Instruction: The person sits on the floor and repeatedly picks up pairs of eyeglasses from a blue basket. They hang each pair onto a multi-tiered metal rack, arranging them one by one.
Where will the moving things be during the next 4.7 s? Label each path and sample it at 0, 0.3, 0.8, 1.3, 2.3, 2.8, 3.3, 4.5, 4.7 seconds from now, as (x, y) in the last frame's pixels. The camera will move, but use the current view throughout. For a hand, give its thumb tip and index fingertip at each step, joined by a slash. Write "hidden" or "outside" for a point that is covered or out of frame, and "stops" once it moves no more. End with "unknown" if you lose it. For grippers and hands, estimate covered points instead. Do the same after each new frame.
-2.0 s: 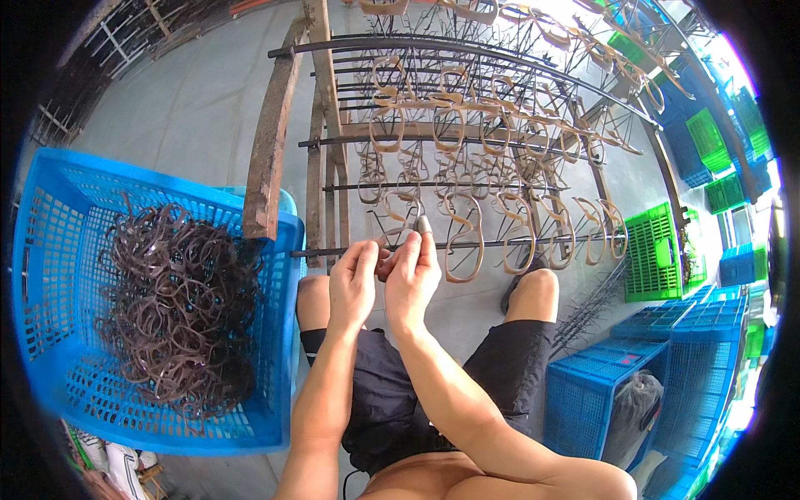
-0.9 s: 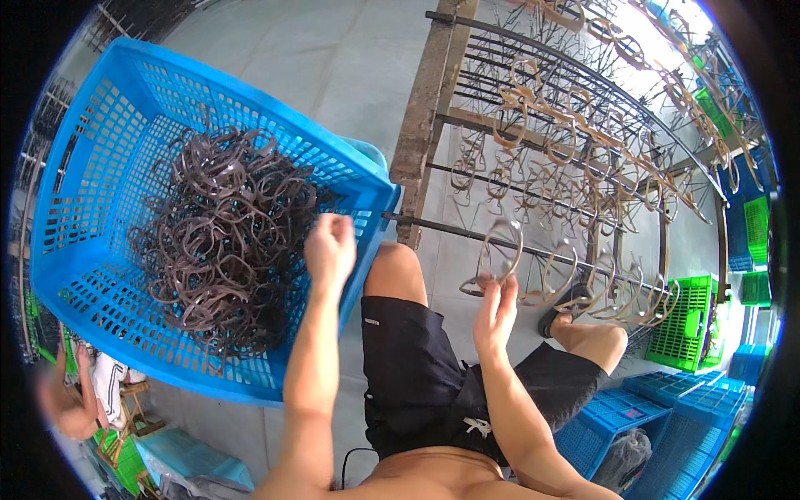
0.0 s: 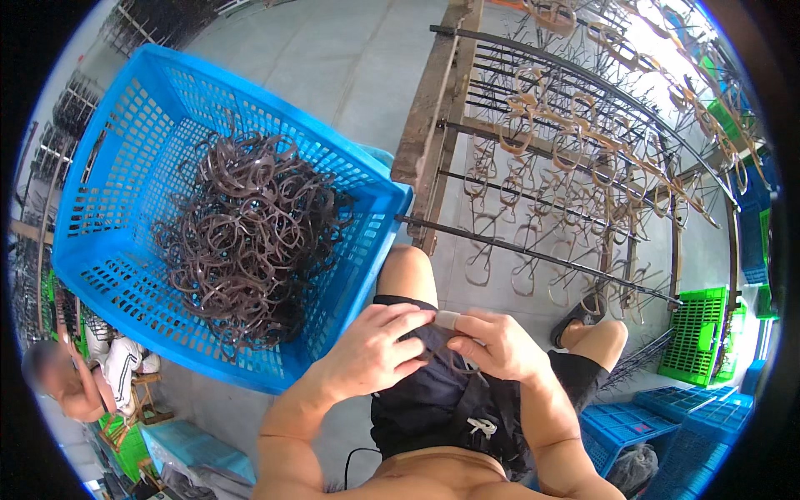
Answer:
brown eyeglass frame: (448, 347) (641, 288) (662, 295) (659, 287) (658, 292) (673, 292) stops
brown eyeglass frame: hidden hidden hidden hidden (333, 257) (350, 297) (361, 277) (641, 277) (645, 274)
brown eyeglass frame: hidden hidden hidden hidden hidden hidden (291, 259) (333, 204) (376, 223)
left hand: (422, 363)/(419, 350) (326, 218)/(300, 221) (313, 203)/(304, 204) (305, 234)/(307, 230) (295, 274)/(308, 271) (315, 315)/(320, 330) (240, 272)/(244, 260) (274, 261)/(283, 271) (300, 285)/(316, 279)
right hand: (454, 347)/(447, 320) (659, 308)/(655, 296) (678, 301)/(675, 295) (675, 293)/(672, 288) (669, 284)/(667, 280) (377, 333)/(362, 297) (400, 286)/(386, 273) (655, 281)/(648, 277) (655, 280)/(649, 278)

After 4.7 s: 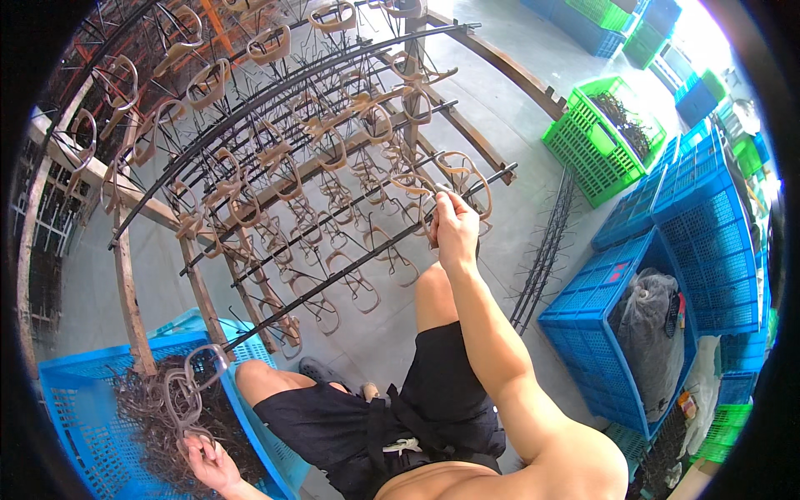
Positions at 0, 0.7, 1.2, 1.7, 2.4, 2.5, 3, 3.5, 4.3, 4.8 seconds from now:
brown eyeglass frame: hidden (262, 354) (316, 357) (331, 365) (373, 379) (353, 370) (390, 240) (371, 238) (359, 243) (361, 244)
brown eyeglass frame: (191, 385) (230, 378) (277, 383) (304, 391) (364, 406) (350, 395) (377, 370) (374, 392) (351, 368) (351, 380)
brown eyeglass frame: hidden hidden (268, 413) (297, 414) (340, 395) (342, 394) (367, 381) (360, 402) (345, 402) (342, 408)
left hand: (187, 450)/(190, 442) (219, 431)/(222, 429) (254, 436)/(257, 426) (291, 429)/(276, 425) (354, 429)/(365, 426) (348, 419)/(360, 418) (370, 391)/(358, 375) (348, 401)/(345, 393) (329, 403)/(341, 402) (318, 405)/(334, 402)
right hand: (441, 195)/(432, 200) (430, 202)/(428, 199) (329, 341)/(324, 294) (344, 325)/(340, 332) (362, 319)/(347, 322) (368, 327)/(351, 318) (406, 261)/(409, 244) (397, 231)/(387, 229) (375, 245)/(376, 231) (380, 243)/(381, 227)

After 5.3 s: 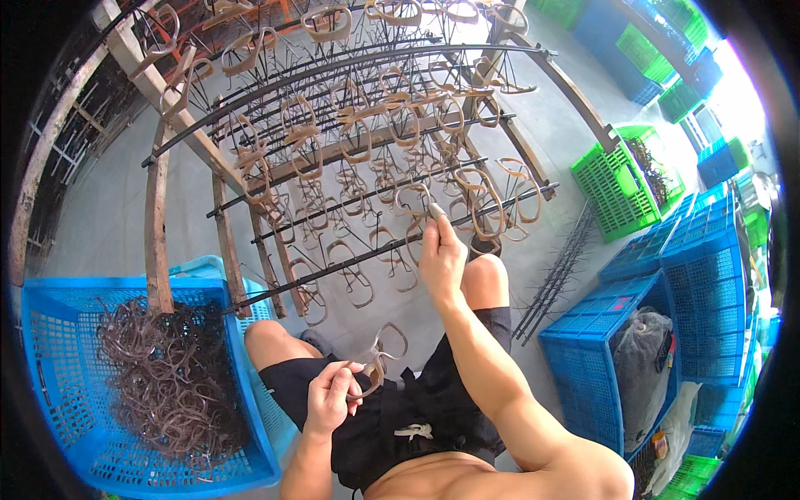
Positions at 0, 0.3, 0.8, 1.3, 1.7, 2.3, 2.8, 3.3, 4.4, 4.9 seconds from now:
brown eyeglass frame: (388, 350) (386, 349) (367, 349) (378, 233) (363, 236) (366, 243) stops
brown eyeglass frame: (368, 379) (366, 381) (340, 368) (349, 346) (355, 340) (342, 343) (328, 378) (329, 259) (320, 258) (313, 267)
brown eyeglass frame: hidden hidden hidden hidden hidden hidden hidden hidden (212, 339) (274, 308)
left hand: (343, 371)/(359, 372) (344, 372)/(361, 371) (317, 365)/(332, 358) (323, 367)/(333, 361) (319, 370)/(329, 359) (306, 368)/(322, 358) (272, 363)/(297, 359) (215, 346)/(201, 339) (205, 354)/(210, 344) (269, 350)/(263, 337)
right hand: (431, 225)/(434, 209) (440, 216)/(438, 210) (397, 321)/(387, 313) (400, 232)/(395, 225) (381, 238)/(379, 226) (378, 242)/(381, 226) (341, 357)/(337, 344) (346, 255)/(345, 244) (329, 256)/(333, 241) (290, 341)/(295, 305)

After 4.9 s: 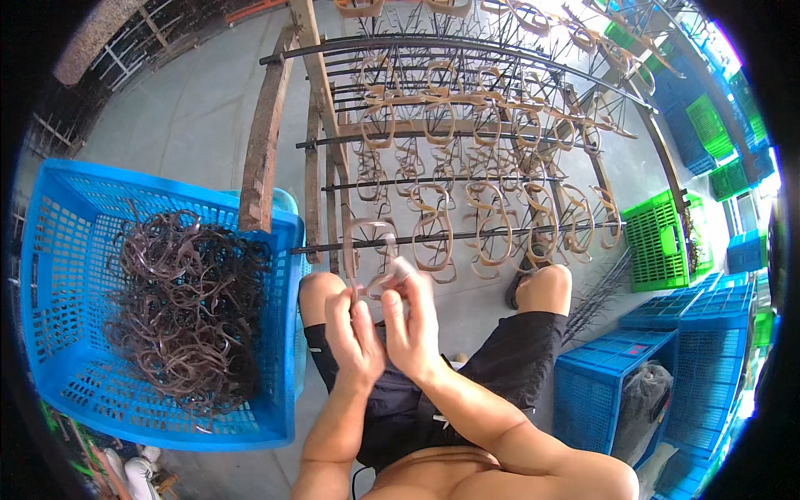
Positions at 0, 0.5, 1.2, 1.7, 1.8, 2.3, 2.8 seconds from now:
black metal rod with hooks: (460, 236) (460, 236) (460, 236) (460, 236) (460, 236) (470, 231) (564, 85)
brown eyeglass frame: (606, 217) (606, 217) (606, 217) (606, 217) (606, 217) (609, 221) (766, 236)
brown eyeglass frame: (576, 221) (576, 221) (576, 221) (576, 221) (576, 221) (575, 224) (750, 216)
brown eyeglass frame: (540, 227) (540, 227) (540, 227) (540, 227) (540, 227) (533, 227) (716, 171)
brown eyeglass frame: (491, 226) (491, 226) (491, 226) (491, 226) (491, 226) (476, 227) (565, 54)
brown eyeglass frame: (432, 231) (432, 231) (432, 231) (432, 231) (432, 231) (415, 233) outside
brown eyeglass frame: (371, 260) (381, 234) (360, 230) (369, 231) (371, 239) (345, 243) hidden
left hand: (358, 304)/(351, 288) (327, 249)/(321, 232) (333, 241)/(345, 241) (349, 233)/(357, 240) (340, 232)/(346, 238) (321, 248)/(318, 239) unknown
right hand: (384, 300)/(404, 262) (395, 247)/(396, 233) (360, 237)/(367, 216) (377, 256)/(389, 226) (414, 304)/(413, 277) (596, 232)/(602, 214) (714, 229)/(724, 217)

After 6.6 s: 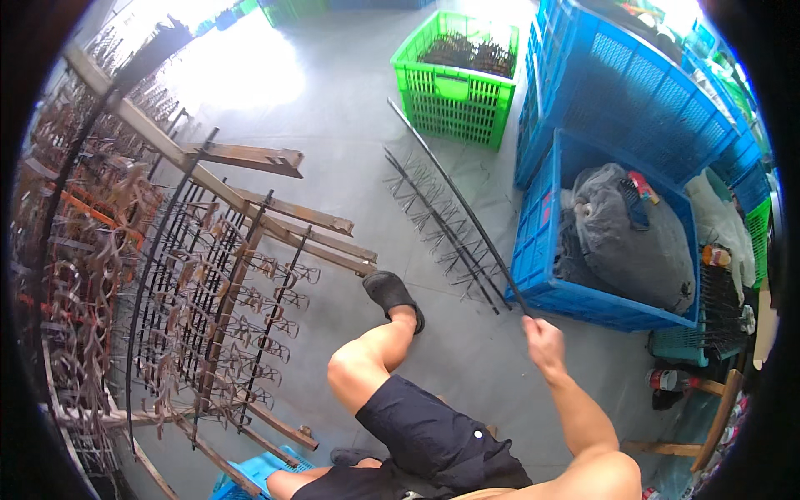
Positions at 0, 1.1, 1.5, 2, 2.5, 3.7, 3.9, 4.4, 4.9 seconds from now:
black metal rod with hooks: (462, 204) (323, 324) (320, 326) (341, 327) (320, 343) stops
brown eyeglass frame: hidden hidden hidden hidden outside (300, 271) (301, 270) (295, 289) (294, 290)
brown eyeglass frame: hidden hidden hidden hidden outside (347, 492) (335, 487) (329, 481) (310, 478)
left hand: outside (242, 463)/(248, 458) (269, 477)/(275, 473) (280, 493)/(276, 487) outside (341, 481)/(343, 469) (335, 483)/(335, 473) (321, 484)/(324, 478) (301, 481)/(298, 472)
right hand: (529, 319)/(531, 333) (382, 196)/(364, 184) (347, 203)/(339, 198) (357, 214)/(346, 211) (355, 339)/(348, 319) (313, 245)/(313, 253) (314, 244)/(314, 252) (301, 278)/(302, 270) (301, 275)/(300, 267)

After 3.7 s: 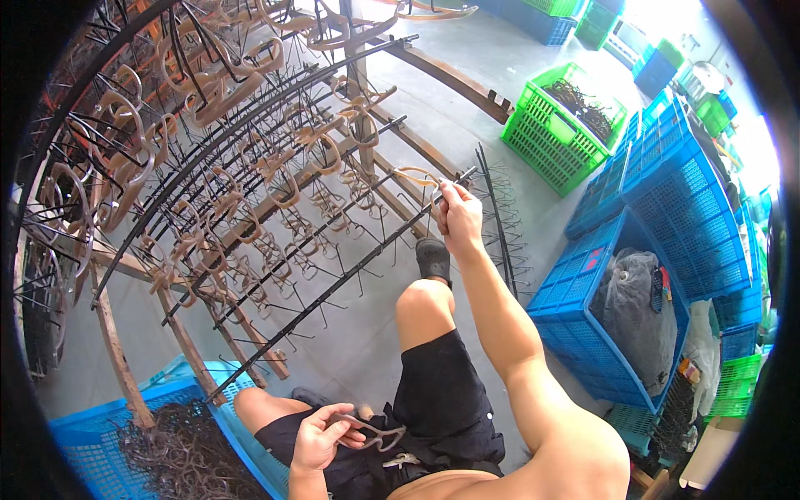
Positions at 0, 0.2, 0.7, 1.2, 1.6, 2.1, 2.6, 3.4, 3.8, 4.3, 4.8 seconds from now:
brown eyeglass frame: (422, 197) (424, 197) (409, 211) (406, 211) (417, 204) stops
brown eyeglass frame: (369, 432) (359, 424) (353, 415) (358, 404) (359, 400) (386, 293) (371, 230) (360, 239) (373, 234) (331, 280) (331, 280)
brown eyeglass frame: hidden hidden hidden hidden hidden hidden hidden hidden (222, 447) (203, 447) (241, 430)
dark brown eyeglass frame: hidden hidden hidden hidden hidden hidden hidden hidden hidden (205, 461) (227, 453)
left hand: (344, 421)/(350, 408) (338, 421)/(341, 410) (319, 418)/(325, 412) (312, 406)/(313, 396) (309, 400)/(311, 389) (275, 380)/(271, 364) (224, 438)/(209, 438) (208, 447)/(203, 450) (219, 445)/(226, 445) (220, 459)/(223, 464) (252, 465)/(238, 461)
right hand: (444, 184)/(439, 190) (448, 183)/(442, 189) (421, 204)/(420, 198) (421, 202)/(419, 195) (437, 189)/(430, 189) (390, 289)/(382, 269) (399, 216)/(391, 218) (386, 230)/(382, 226) (396, 216)/(389, 213) (260, 420)/(247, 403) (253, 439)/(241, 417)

